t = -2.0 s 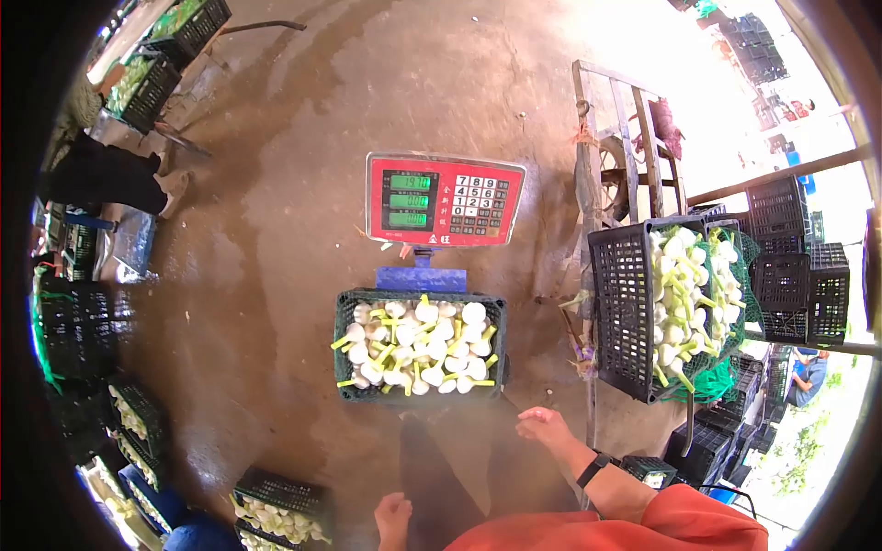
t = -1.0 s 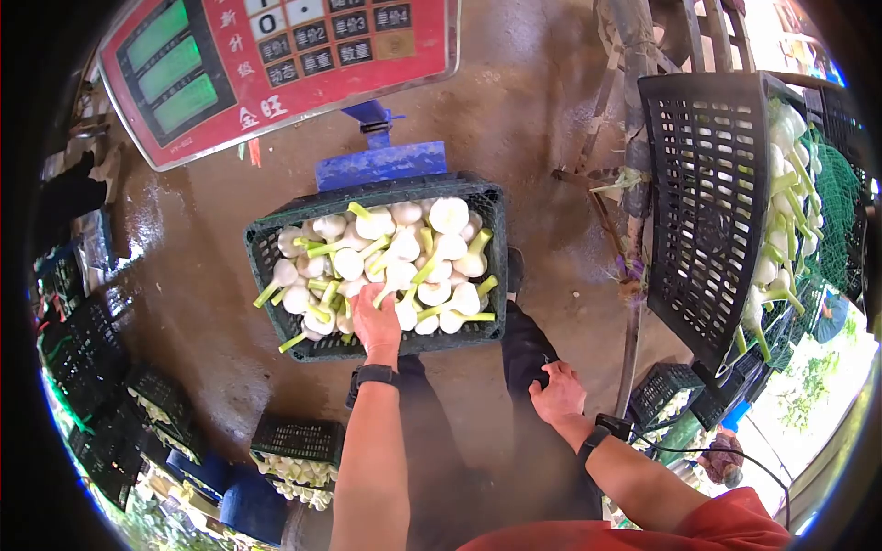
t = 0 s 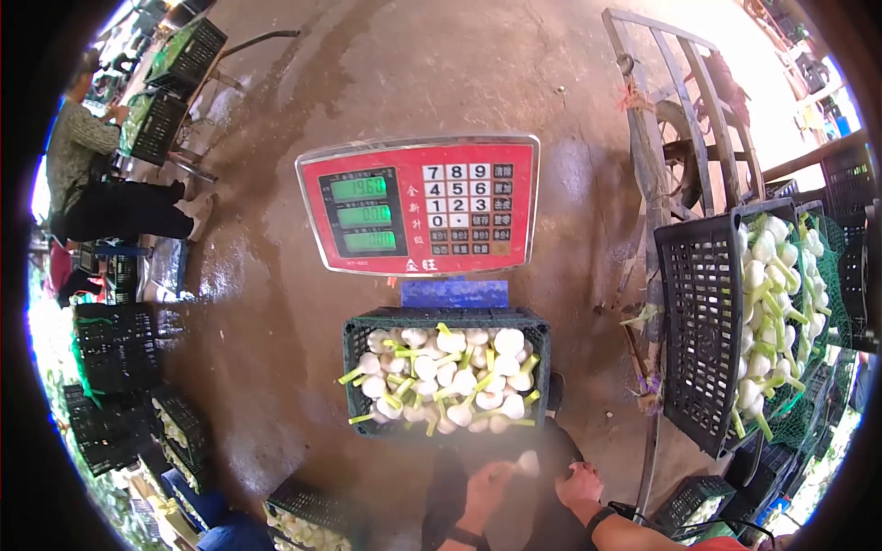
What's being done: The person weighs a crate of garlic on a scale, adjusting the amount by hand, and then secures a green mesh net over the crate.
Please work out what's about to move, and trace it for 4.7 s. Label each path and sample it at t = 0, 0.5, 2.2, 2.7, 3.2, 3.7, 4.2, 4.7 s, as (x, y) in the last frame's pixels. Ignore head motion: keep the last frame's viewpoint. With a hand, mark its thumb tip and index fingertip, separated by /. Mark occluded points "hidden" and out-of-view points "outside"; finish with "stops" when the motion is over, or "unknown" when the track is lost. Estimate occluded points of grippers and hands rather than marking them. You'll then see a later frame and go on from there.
black plastic crate of garlic: (445, 373) (445, 373) (445, 373) (445, 373) (445, 373) (449, 373) (462, 437) outside
white garlic bulb: (526, 464) (502, 485) hidden hidden hidden hidden hidden hidden
left hand: (506, 471)/(507, 464) (488, 497)/(486, 490) outside outside/(356, 550) (330, 456)/(323, 441) (362, 384)/(353, 372) (343, 457)/(341, 445) outside

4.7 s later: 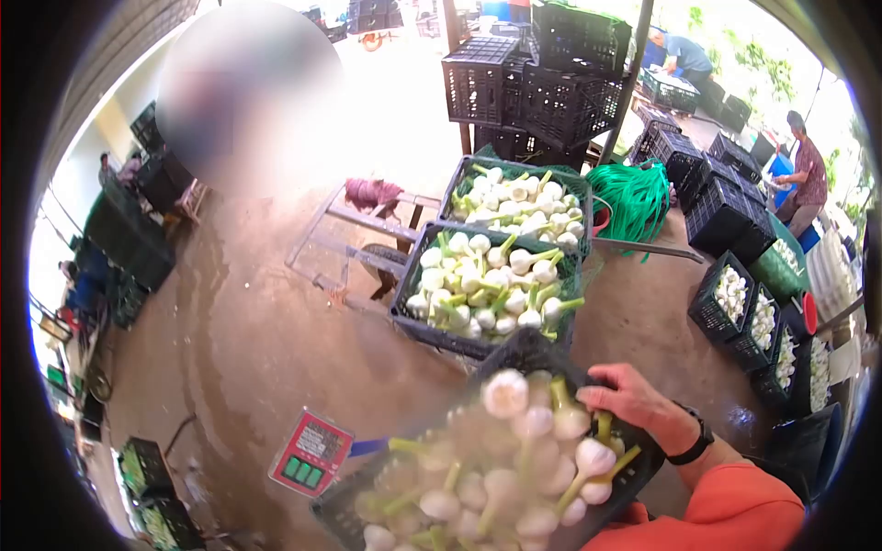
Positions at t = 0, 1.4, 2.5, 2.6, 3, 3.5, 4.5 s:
black plastic crate of garlic: (489, 461) (505, 268) (508, 280) (506, 279) (508, 276) (517, 270) (523, 266)
green mesh net: hidden (404, 318) (412, 343) (412, 345) (416, 336) (409, 266) (418, 233)
left hand: (381, 547)/(375, 534) (376, 253)/(379, 257) (400, 364)/(404, 359) (401, 373)/(402, 373) (377, 355)/(377, 364) (453, 330)/(453, 325) (412, 283)/(412, 276)
right hand: (590, 372)/(594, 380) (598, 213)/(604, 223) (598, 213)/(602, 220) stops

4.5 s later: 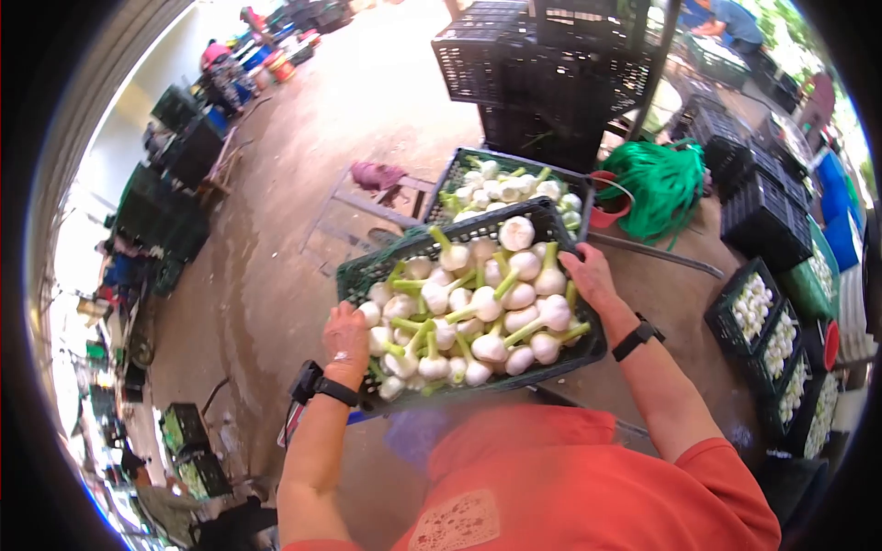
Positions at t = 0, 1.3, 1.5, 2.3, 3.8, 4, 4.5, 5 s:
green mesh net: (369, 273) (378, 291) (378, 284) (433, 254) (439, 248) (465, 232) (452, 247) (456, 248)
left hand: (359, 325)/(360, 317) (462, 271)/(466, 247) (466, 286)/(479, 262) (478, 348)/(471, 331) (487, 351)/(480, 339) stops
right hand: (563, 255)/(569, 256) (561, 258)/(570, 260) (564, 253)/(569, 262) (584, 218)/(583, 231) (546, 182)/(548, 189) (562, 180)/(563, 178) (605, 288)/(591, 294) (615, 316)/(613, 323)

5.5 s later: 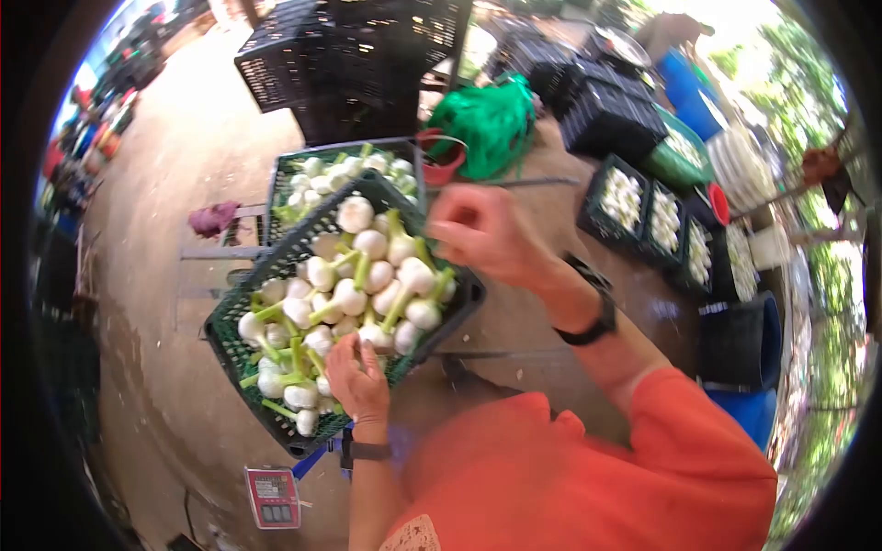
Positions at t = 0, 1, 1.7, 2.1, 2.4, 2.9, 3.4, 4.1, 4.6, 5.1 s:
green mesh net: (300, 262) (248, 316) stops
green plastic tie string: hidden hidden hidden outside outside outside outside (496, 67) (524, 118) (564, 134)
left hand: (366, 345)/(354, 337) (556, 413)/(552, 406) (572, 360)/(567, 354) (601, 235)/(593, 234) (563, 111)/(554, 110) outside outside (546, 26)/(533, 26) (564, 61)/(549, 54) (852, 248)/(849, 225)
right hand: (440, 236)/(446, 235) (665, 395)/(662, 396) (698, 298)/(694, 297) (664, 193)/(663, 196) (606, 76)/(603, 77) outside outside outside (557, 54)/(542, 63) outside

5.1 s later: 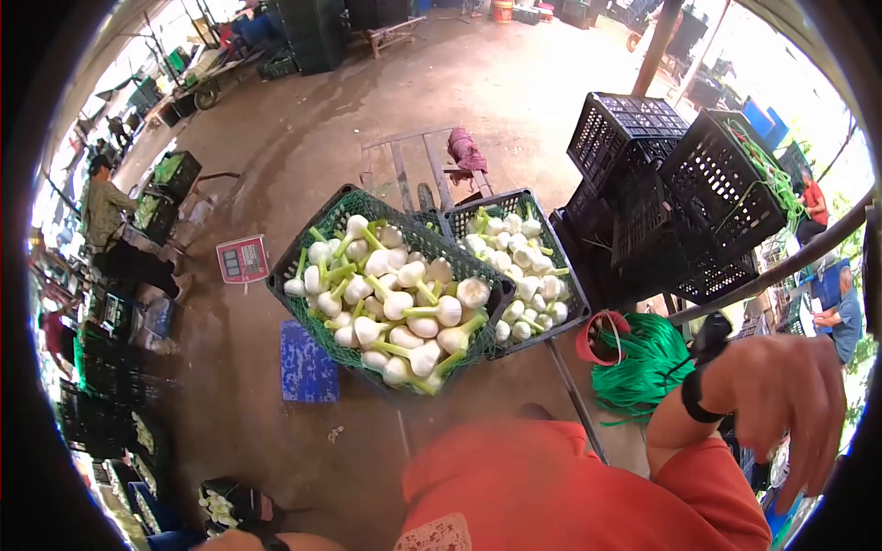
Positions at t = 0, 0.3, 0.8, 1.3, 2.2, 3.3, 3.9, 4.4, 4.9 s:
green mesh net: (361, 215) (361, 215) (367, 218) (381, 222) (397, 236) (387, 261) (402, 276) (420, 271) (429, 285)
green plastic tie string: (522, 361) (424, 313) stops
right hand: (825, 441)/(805, 474) (491, 379)/(496, 305) (448, 330)/(438, 322) (436, 343)/(463, 282) (414, 332)/(419, 329) (391, 289)/(399, 276) (393, 277)/(399, 275) (380, 278)/(386, 254) (385, 271)/(393, 268)

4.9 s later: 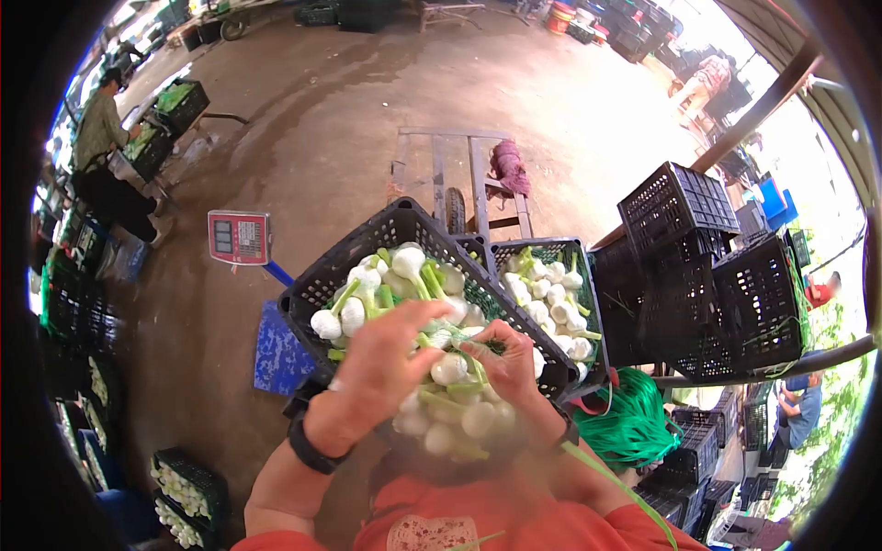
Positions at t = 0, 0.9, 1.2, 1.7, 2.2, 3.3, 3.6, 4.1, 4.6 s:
green mesh net: (475, 339) (467, 329) (477, 324) (471, 317) (476, 306) (468, 347) (469, 353) (474, 353) (476, 342)
left hand: (443, 353)/(456, 322) (459, 335)/(448, 328) (437, 334)/(428, 314) (440, 352)/(445, 337) (438, 384)/(434, 353) (437, 366)/(449, 313) (447, 361)/(446, 351) (463, 358)/(467, 349) (447, 397)/(458, 293)
right hand: (463, 348)/(474, 347) (444, 380)/(452, 318) (459, 342)/(464, 344) (471, 323)/(475, 330) (484, 318)/(485, 328) (462, 357)/(470, 354) (463, 359)/(465, 346) (450, 366)/(451, 346) (456, 351)/(468, 349)

